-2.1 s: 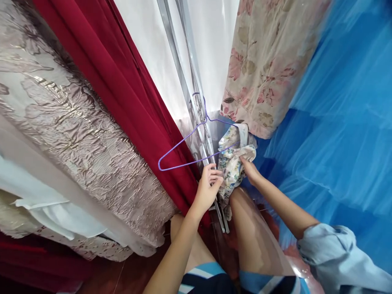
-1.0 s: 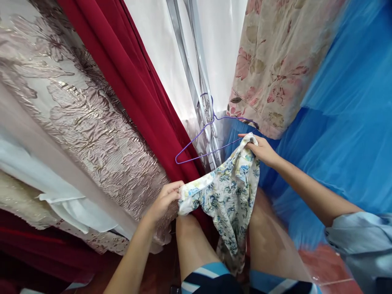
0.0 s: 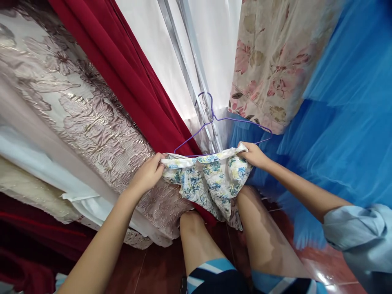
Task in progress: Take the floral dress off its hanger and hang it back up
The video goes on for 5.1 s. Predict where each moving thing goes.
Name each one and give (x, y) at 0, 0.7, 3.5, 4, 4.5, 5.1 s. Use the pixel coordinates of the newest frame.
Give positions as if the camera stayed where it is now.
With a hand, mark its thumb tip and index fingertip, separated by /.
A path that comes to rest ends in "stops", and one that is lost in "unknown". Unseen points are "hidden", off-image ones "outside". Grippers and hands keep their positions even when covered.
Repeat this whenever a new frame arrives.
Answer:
white dress with blue floral print: (209, 180) (214, 183) hidden (212, 191) (208, 186) (210, 173)
purple wire hanger: (216, 137) (220, 139) hidden hidden (206, 141) (206, 141)
left hand: (163, 165)/(166, 162) (190, 142)/(190, 140) unknown
right hand: (237, 154)/(240, 154) (241, 165)/(241, 165) unknown

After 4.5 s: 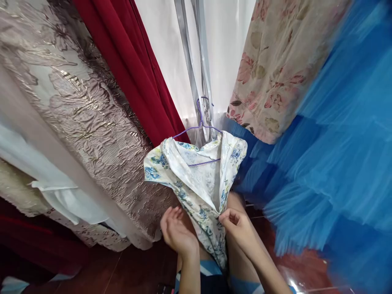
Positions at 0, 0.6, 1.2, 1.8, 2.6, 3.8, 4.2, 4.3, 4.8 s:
white dress with blue floral print: (199, 188) (202, 175) (204, 181) (204, 180) (200, 179) (222, 182) (222, 214) (221, 221) (221, 210)
right hand: (219, 215)/(221, 223) (217, 221)/(221, 231) (214, 228)/(218, 236) (213, 208)/(214, 215) (209, 160)/(209, 165) (214, 197)/(215, 200) (221, 207)/(214, 202) (226, 214)/(218, 206) (244, 176)/(238, 171)

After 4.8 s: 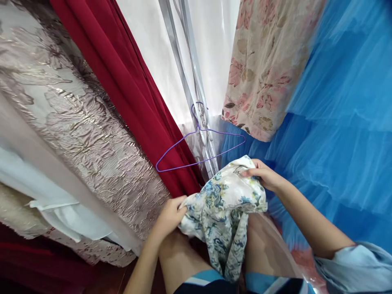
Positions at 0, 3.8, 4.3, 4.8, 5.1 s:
white dress with blue floral print: (225, 211) (207, 191) (207, 201) (218, 188) (215, 190)
purple wire hanger: (200, 145) hidden hidden (210, 145) (210, 145)
right hand: (244, 176)/(238, 171) (237, 272)/(222, 253) (231, 262)/(220, 248) (227, 209)/(226, 206) (225, 214)/(228, 221)

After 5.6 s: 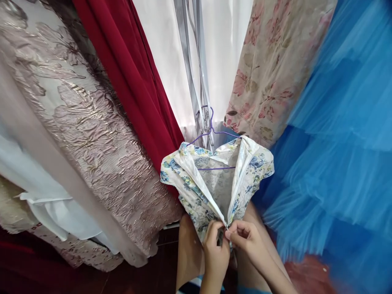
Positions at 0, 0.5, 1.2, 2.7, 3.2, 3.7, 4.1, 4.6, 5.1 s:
white dress with blue floral print: (216, 188) (212, 180) (218, 183) (230, 169) (231, 176) (234, 181) (229, 190) (237, 221) (247, 244)
left hand: (224, 230)/(227, 230) (224, 238)/(233, 233) (219, 153)/(220, 155) (216, 179)/(217, 182) (221, 187)/(220, 191) (221, 188)/(220, 194) (223, 188)/(222, 192) (228, 198)/(228, 195) unknown
right hand: (225, 233)/(231, 241) (222, 159)/(223, 165) (222, 158)/(227, 166) (232, 173)/(244, 155) (236, 174)/(240, 164) (240, 167)/(241, 160) (231, 189)/(230, 179) (230, 215)/(236, 217) (248, 241)/(243, 236)

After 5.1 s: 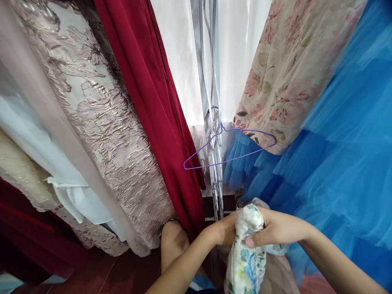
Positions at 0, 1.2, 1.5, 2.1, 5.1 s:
white dress with blue floral print: (248, 249) (261, 239) (256, 234) (229, 208) hidden
right hand: (250, 247)/(244, 241) (255, 204)/(252, 197) (269, 195)/(267, 190) (237, 160)/(238, 164) (227, 250)/(211, 218)

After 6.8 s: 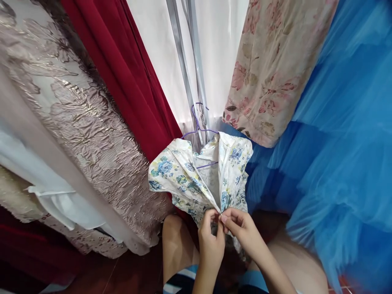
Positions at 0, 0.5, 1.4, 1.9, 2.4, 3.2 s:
white dress with blue floral print: (205, 181) (198, 185) (208, 182) (199, 176) (228, 208) (225, 212)
left hand: (220, 218)/(220, 216) (216, 222)/(218, 224) (199, 149)/(199, 154) (138, 140)/(142, 148) (203, 173)/(205, 179) (184, 202)/(185, 209)
right hand: (221, 216)/(225, 227) (206, 153)/(207, 157) (206, 157)/(208, 162) (213, 181)/(218, 186) (212, 209)/(205, 195) (239, 167)/(240, 168)

